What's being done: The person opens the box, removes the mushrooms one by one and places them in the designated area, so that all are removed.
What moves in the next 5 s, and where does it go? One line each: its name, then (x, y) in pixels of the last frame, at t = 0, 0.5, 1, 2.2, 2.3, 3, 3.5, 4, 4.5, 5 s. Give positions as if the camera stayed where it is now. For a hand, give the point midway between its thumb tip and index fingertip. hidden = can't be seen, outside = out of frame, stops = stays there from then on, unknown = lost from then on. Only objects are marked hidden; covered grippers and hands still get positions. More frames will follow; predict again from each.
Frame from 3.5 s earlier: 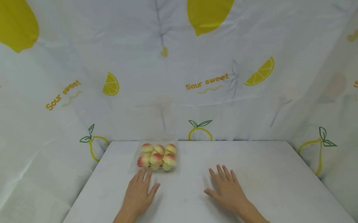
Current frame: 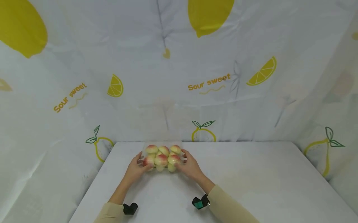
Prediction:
clear plastic clamshell box: (162, 157) (166, 159) (170, 160) (186, 164) (187, 165) (194, 167) (200, 170) (203, 174) stops
yellow mushroom with red-tipped cap: (173, 162) (177, 164) (182, 166) (199, 170) (200, 171) (208, 174) (215, 178) (218, 182) stops
yellow mushroom with red-tipped cap: (176, 150) (179, 152) (183, 153) (198, 157) (200, 157) (207, 160) (213, 163) (216, 166) stops
left hand: (150, 159) (154, 161) (158, 163) (173, 167) (174, 168) (181, 171) (186, 173) (188, 177) stops
right hand: (182, 157) (186, 159) (191, 162) (208, 166) (209, 166) (218, 169) (225, 173) (229, 177) (233, 174) (225, 180)

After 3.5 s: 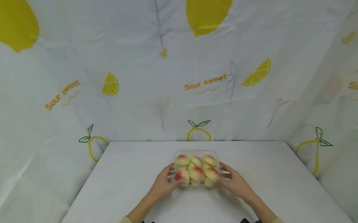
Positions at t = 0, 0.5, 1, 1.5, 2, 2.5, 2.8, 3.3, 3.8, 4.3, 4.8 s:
right hand: (221, 171) (224, 176) (228, 173) (221, 179) (221, 180) (221, 179) (220, 177) (221, 177) stops

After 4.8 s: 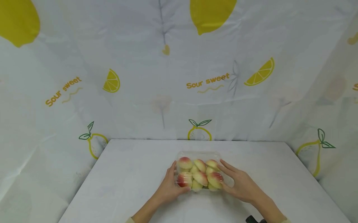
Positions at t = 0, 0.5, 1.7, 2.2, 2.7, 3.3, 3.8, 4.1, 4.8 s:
left hand: (186, 174) (187, 176) (187, 177) (187, 178) (186, 181) stops
right hand: (223, 175) (223, 170) (227, 152) (229, 147) (229, 146) (226, 147) (225, 153) (224, 155) (225, 159)

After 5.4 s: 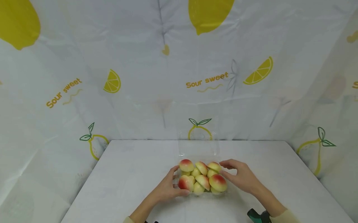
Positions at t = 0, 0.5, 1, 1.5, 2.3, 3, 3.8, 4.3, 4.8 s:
yellow mushroom with red-tipped cap: (218, 183) (218, 183) (217, 183) (218, 181) (223, 174) (232, 158) (234, 151) (231, 154) (231, 154)
right hand: (224, 169) (221, 180) (220, 184) (220, 180) (227, 171) (238, 156) (238, 147) (234, 148) (234, 149)

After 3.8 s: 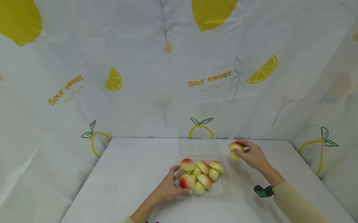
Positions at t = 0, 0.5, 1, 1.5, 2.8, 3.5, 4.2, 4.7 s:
right hand: (240, 146) (235, 148) (235, 148) (239, 148) (222, 163) (216, 167) (218, 165) (221, 162)

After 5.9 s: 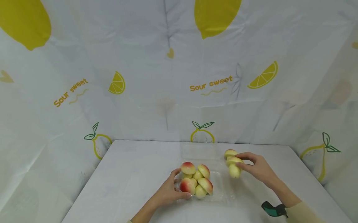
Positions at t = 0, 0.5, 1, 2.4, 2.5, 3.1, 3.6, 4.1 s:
yellow mushroom with red-tipped cap: (234, 167) (243, 161) (248, 156) (247, 159) stops
right hand: (240, 160) (249, 155) (254, 151) (251, 155) (251, 155) (254, 152) (249, 154) (242, 156)

